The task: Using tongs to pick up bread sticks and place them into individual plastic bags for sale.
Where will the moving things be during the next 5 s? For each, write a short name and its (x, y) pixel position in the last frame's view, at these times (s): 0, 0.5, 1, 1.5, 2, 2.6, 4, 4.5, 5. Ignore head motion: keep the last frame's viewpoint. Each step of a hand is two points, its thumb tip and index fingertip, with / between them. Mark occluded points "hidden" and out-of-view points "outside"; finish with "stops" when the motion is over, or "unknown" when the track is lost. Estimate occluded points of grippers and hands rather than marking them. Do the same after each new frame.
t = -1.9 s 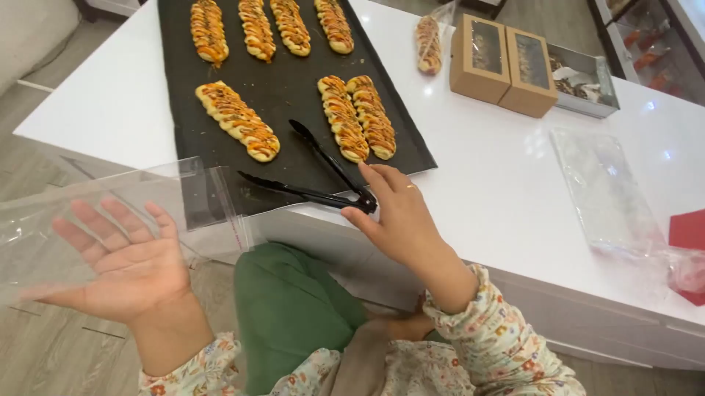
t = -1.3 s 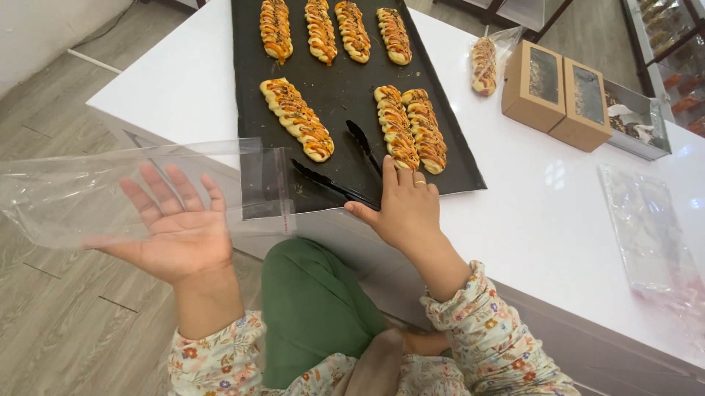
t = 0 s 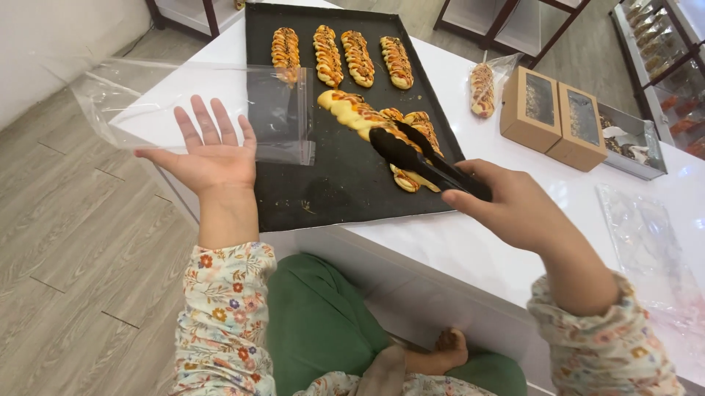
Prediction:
black tongs: (432, 166) (465, 188) (473, 198) (452, 200) (418, 194) (416, 202) (375, 209) (382, 212) (380, 217)
braided bread stick with sauce topping: (369, 123) (394, 149) (407, 162) (379, 164) (346, 154) (335, 151) (307, 171) (305, 178) (310, 173)
clear plastic bag: (193, 110) (264, 107) (283, 115) (351, 145) (363, 149) (357, 153) (308, 170) (304, 174) (313, 171)
left hand: (134, 151)/(176, 110) (208, 146)/(250, 104) (228, 146)/(268, 108) (280, 142)/(320, 117) (294, 157)/(331, 122) (290, 160)/(317, 148) (226, 184)/(265, 156) (219, 189)/(267, 157) (228, 193)/(273, 154)
right hand: (447, 195)/(459, 175) (487, 227)/(482, 202) (494, 234)/(486, 208) (456, 226)/(465, 189) (427, 226)/(437, 180) (410, 229)/(427, 185) (386, 232)/(401, 179) (400, 236)/(409, 179) (390, 244)/(401, 197)

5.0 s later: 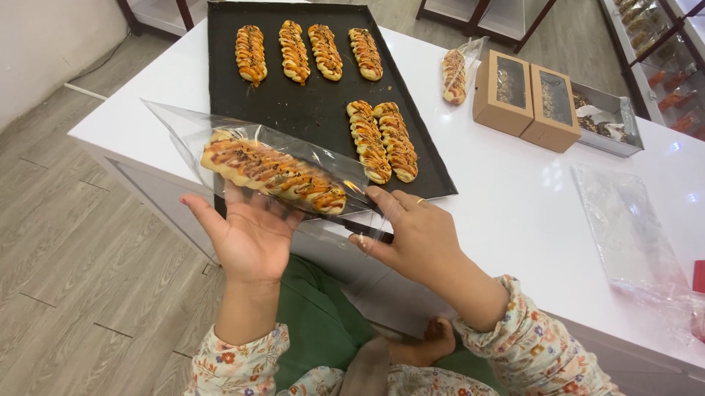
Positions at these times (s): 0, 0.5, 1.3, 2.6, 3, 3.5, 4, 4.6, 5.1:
black tongs: (350, 215) (347, 219) (372, 191) (366, 206) stops
braided bread stick with sauce topping: (273, 174) (269, 178) (155, 177) (499, 247) (509, 249) (515, 249) (519, 253) (549, 257) (518, 258)
clear plastic bag: (275, 172) (274, 175) (159, 175) (506, 237) (518, 239) (524, 234) (529, 239) (561, 244) (523, 253)
left hand: (182, 200)/(234, 157) (195, 203)/(256, 165) (63, 227)/(129, 159) (448, 243)/(475, 221) (439, 242)/(479, 234) (420, 225)/(421, 203) (412, 223)/(414, 219) (427, 218)/(432, 200) (460, 206)/(457, 205)
right hand: (360, 241)/(369, 193) (348, 242)/(361, 193) (375, 222)/(398, 180) (523, 205)/(521, 216) (555, 205)/(553, 220) (593, 211)/(598, 224) (617, 213)/(616, 223) (609, 213)/(604, 217) (550, 229)/(545, 232)

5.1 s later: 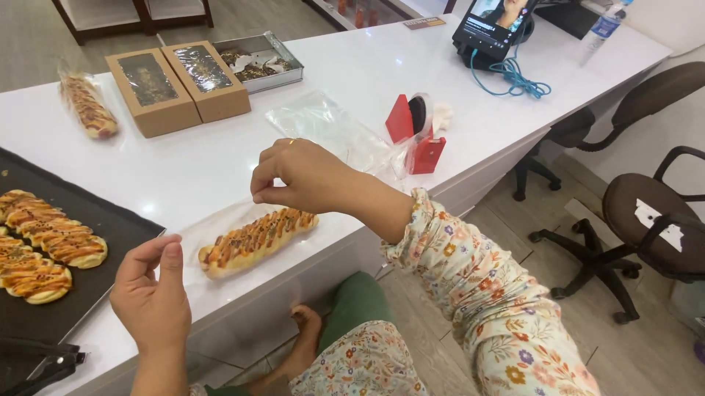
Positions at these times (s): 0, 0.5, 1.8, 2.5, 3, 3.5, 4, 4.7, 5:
braided bread stick with sauce topping: (258, 240) (249, 256) (249, 256) (249, 256) (249, 256) (249, 256) (249, 256) (248, 262) (247, 263)
clear plastic bag: (256, 233) (246, 251) (246, 251) (246, 251) (246, 251) (246, 251) (246, 251) (244, 258) (241, 260)
left hand: (172, 242)/(172, 241) (172, 246)/(174, 244) (194, 307)/(194, 308) (198, 306)/(191, 303) (192, 310)/(191, 310) (188, 306)/(185, 298) (187, 256)/(187, 253) (174, 283)/(175, 278) (87, 299)/(161, 270)
right hand: (257, 197)/(258, 201) (226, 227)/(214, 209) (212, 227)/(212, 234) (211, 222)/(212, 229) (211, 223)/(212, 230) (209, 231)/(214, 231) (233, 230)/(224, 217) (254, 218)/(253, 224) (247, 221)/(252, 226)

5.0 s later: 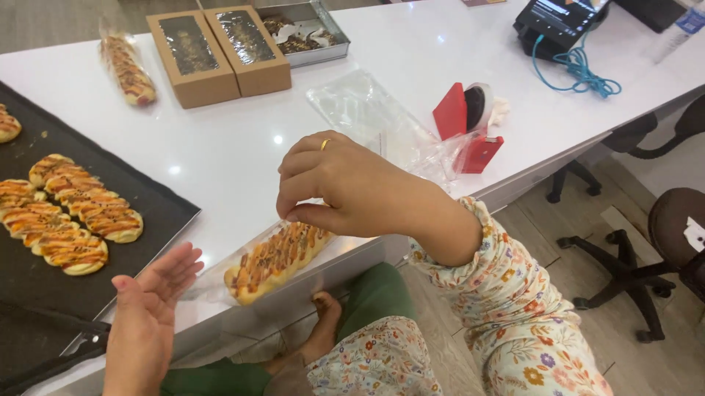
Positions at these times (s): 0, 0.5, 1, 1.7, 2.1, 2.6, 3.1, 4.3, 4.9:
braided bread stick with sauce topping: (280, 259) (300, 321) (293, 287) (302, 305) (310, 311) (330, 309) (343, 305) (322, 334) (321, 328)
clear plastic bag: (275, 255) (301, 310) (291, 256) (292, 277) (301, 281) (321, 279) (335, 276) (313, 310) (312, 302)
left hand: (116, 278)/(189, 249) (244, 271)/(330, 280) (217, 282)/(302, 255) (253, 334)/(279, 297) (263, 351)/(285, 283) (291, 371)/(298, 371) (315, 330)/(306, 299) (297, 224)/(299, 249) (290, 232)/(304, 230)
right hand: (286, 215)/(290, 221) (308, 242)/(306, 254) (350, 228)/(344, 190) (365, 276)/(307, 274) (370, 278)/(307, 283) (389, 281)/(329, 277) (403, 278)/(340, 274) (379, 303)/(319, 306) (370, 303)/(315, 306)

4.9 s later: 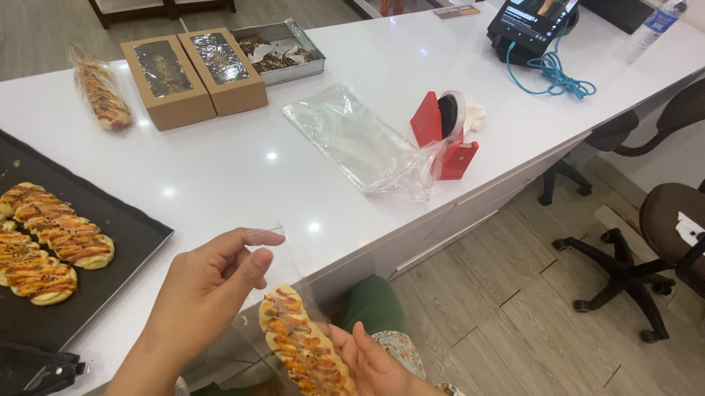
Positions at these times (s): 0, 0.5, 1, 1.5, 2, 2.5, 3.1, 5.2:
braided bread stick with sauce topping: (306, 348) (310, 334) (307, 331) (308, 333) (299, 340) (294, 345) (308, 342) (315, 350)
clear plastic bag: (293, 321) (297, 306) (296, 298) (297, 303) (290, 307) (285, 312) (303, 312) (318, 317)
left hand: (264, 251)/(281, 248) (190, 297)/(209, 260) (247, 328)/(286, 295) (250, 318)/(280, 295) (245, 324)/(273, 300) (241, 327)/(289, 304) outside/(259, 323) unknown
right hand: (354, 319)/(299, 325) (361, 307)/(307, 312) (363, 302)/(311, 308) (361, 306)/(306, 313) (359, 311)/(302, 320) (357, 315)/(303, 325) (365, 312)/(310, 319) (343, 247)/(324, 252)

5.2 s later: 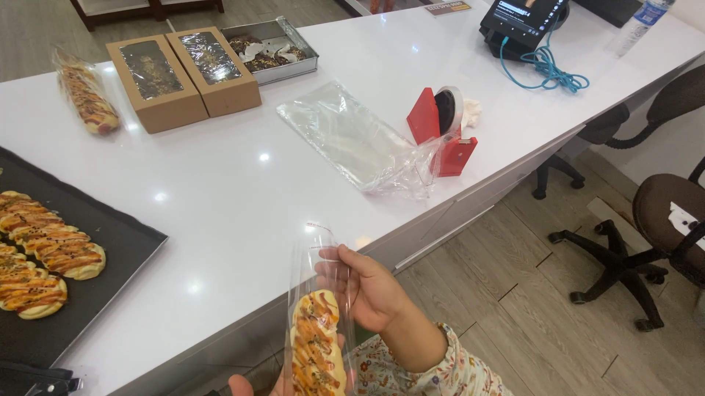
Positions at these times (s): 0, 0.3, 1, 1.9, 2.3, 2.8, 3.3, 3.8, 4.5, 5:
braided bread stick with sauce topping: (317, 354) (319, 356) (298, 360) (313, 354) (311, 354) (307, 365) (301, 357) (300, 354) (310, 348) (315, 357)
clear plastic bag: (319, 321) (320, 323) (295, 327) (298, 329) (294, 332) (291, 344) (282, 334) (280, 330) (292, 326) (296, 333)
right hand: (342, 248)/(322, 254) (335, 228)/(328, 242) (395, 323)/(382, 270) (371, 314)/(299, 304) (365, 309)/(297, 309) (362, 314)/(296, 315) (359, 318)/(291, 326) (355, 316)/(281, 328) (368, 312)/(304, 338) (367, 316)/(297, 336)

